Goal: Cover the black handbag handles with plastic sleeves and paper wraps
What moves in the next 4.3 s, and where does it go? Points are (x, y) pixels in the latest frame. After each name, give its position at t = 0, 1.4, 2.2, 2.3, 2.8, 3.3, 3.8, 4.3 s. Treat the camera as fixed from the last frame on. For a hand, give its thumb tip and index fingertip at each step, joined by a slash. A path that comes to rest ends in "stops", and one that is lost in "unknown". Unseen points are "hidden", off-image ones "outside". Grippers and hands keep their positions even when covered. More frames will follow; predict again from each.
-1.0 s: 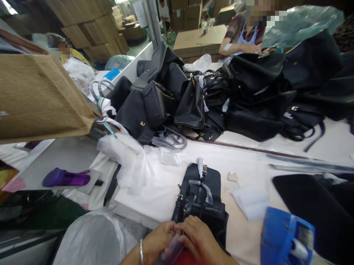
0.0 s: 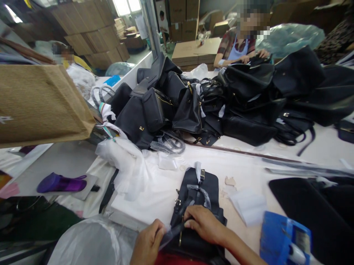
black handbag with gold buckles: (198, 212) (202, 208) (203, 207) (204, 207) (204, 208) (206, 203) stops
clear plastic strap sleeve: (169, 236) (182, 215) (182, 209) (184, 208) (188, 202) (189, 200) (192, 197) (196, 197)
left hand: (163, 226)/(164, 236) (178, 209)/(178, 215) (179, 205)/(179, 211) (181, 204)/(181, 210) (183, 199)/(184, 203) (184, 195)/(185, 200) (189, 193)/(189, 199) (194, 196)/(195, 201)
right hand: (188, 224)/(187, 222) (195, 195)/(194, 198) (193, 200)/(190, 203) (192, 201)/(189, 205) (196, 199)/(192, 202) (200, 191)/(197, 191) (202, 196)/(201, 196) (203, 197)/(201, 197)

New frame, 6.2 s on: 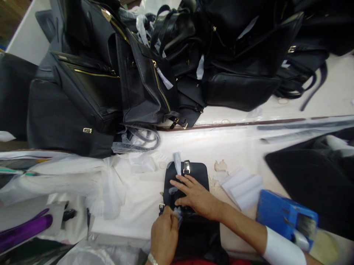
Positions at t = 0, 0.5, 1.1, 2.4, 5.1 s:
black handbag with gold buckles: (190, 217) (191, 216) (190, 216) (189, 215) (188, 227)
clear plastic strap sleeve: (178, 214) (174, 213) (175, 211) (177, 207) (142, 230)
left hand: (171, 214)/(175, 218) (169, 213)/(173, 214) (169, 211)/(172, 212) (171, 207)/(173, 208) unknown
right hand: (182, 206)/(175, 205) (176, 208)/(176, 209) (175, 206)/(174, 208) (189, 208)/(187, 207) (182, 191)/(181, 188)

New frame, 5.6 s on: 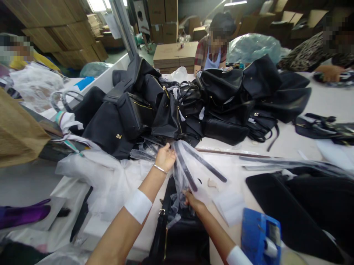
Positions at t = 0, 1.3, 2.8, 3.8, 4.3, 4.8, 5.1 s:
black handbag with gold buckles: (183, 225) (181, 223) (181, 217) stops
clear plastic strap sleeve: (180, 163) (183, 178) (183, 179) (183, 180) (183, 178) (182, 179) (185, 174)
left hand: (170, 144)/(177, 144) (184, 208)/(187, 206) (186, 201)/(189, 207) (187, 180)/(190, 185) (187, 194)/(189, 199) (187, 196)/(193, 200) (188, 179)/(193, 183)
right hand: (185, 190)/(185, 193) (197, 219)/(192, 220) (191, 215)/(189, 218) (186, 207)/(186, 211) (196, 208)/(193, 204) (187, 208)/(184, 209) (186, 211)/(187, 215)

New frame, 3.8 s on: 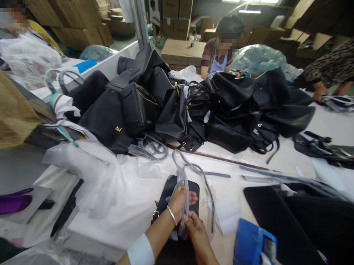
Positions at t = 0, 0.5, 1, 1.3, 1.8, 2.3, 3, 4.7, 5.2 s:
black handbag with gold buckles: (178, 224) (177, 222) (176, 225) (177, 224) (177, 224) (175, 223) (175, 227) (175, 231) (177, 228)
clear plastic strap sleeve: (183, 184) (183, 182) (183, 183) (186, 178) (185, 178) (182, 177) (179, 181) (177, 183) (178, 185)
left hand: (188, 185)/(190, 190) (187, 200)/(188, 206) (188, 203)/(193, 208) (191, 185)/(196, 190) (189, 181)/(195, 187) (185, 217)/(190, 208) (174, 182)/(178, 185) (172, 195)/(171, 198) (145, 253)/(146, 252)
right hand: (185, 214)/(183, 218) (195, 216)/(192, 211) (186, 216)/(182, 215) (183, 217)/(184, 222) (193, 214)/(191, 213) (188, 207)/(184, 200) (176, 200)/(175, 206) (173, 216)/(173, 218) (201, 235)/(196, 230)

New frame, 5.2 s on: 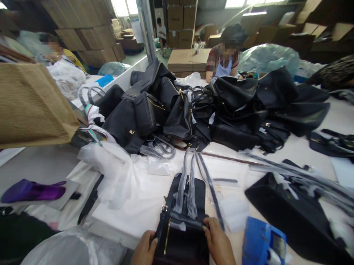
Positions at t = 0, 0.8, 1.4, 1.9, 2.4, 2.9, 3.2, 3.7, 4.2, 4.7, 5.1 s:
black handbag with gold buckles: (184, 222) (184, 224) (183, 219) (183, 215) (183, 215) (183, 215) (183, 215) (183, 215) (182, 224) (180, 231) (181, 229)
white paper wrap sheet: (235, 211) (235, 211) (235, 211) (235, 211) (235, 211) (225, 187) (233, 178) (168, 205) (137, 224) (139, 239) (146, 248)
left hand: (155, 238)/(156, 238) (153, 237)/(154, 237) (154, 228)/(156, 230) unknown
right hand: (205, 225)/(201, 222) (228, 221)/(230, 220) (242, 214)/(227, 202) (240, 206)/(225, 195) (236, 200)/(231, 200) (233, 188)/(232, 188) (242, 184)/(240, 180) (177, 213)/(175, 211) (150, 234)/(156, 237) (148, 242)/(147, 237) (153, 232)/(155, 230)

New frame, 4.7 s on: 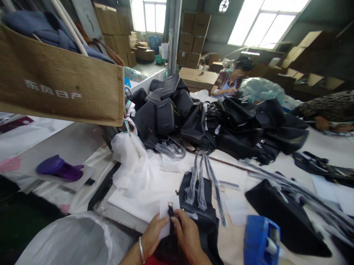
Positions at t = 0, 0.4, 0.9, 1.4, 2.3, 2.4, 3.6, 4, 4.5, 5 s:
white paper wrap sheet: (168, 216) (173, 223) (176, 222) (175, 222) (174, 227) (174, 227) (178, 225) (180, 222) (182, 216) (182, 219)
left hand: (171, 216)/(174, 209) (176, 225)/(179, 217) (178, 220)/(182, 216) (177, 223)/(183, 223) (177, 212)/(183, 209) (177, 211)/(183, 209) (182, 212)/(184, 209) (184, 211)/(187, 217) (188, 219)/(187, 213) (186, 215)/(188, 219)
right hand: (175, 219)/(172, 216) (178, 212)/(178, 212) (180, 204)/(179, 206) (181, 206)/(181, 203) (182, 205)/(181, 206) (182, 206)/(181, 206) (188, 214)/(180, 209) (185, 210)/(183, 213) (186, 208)/(186, 214) (188, 211)/(188, 214)

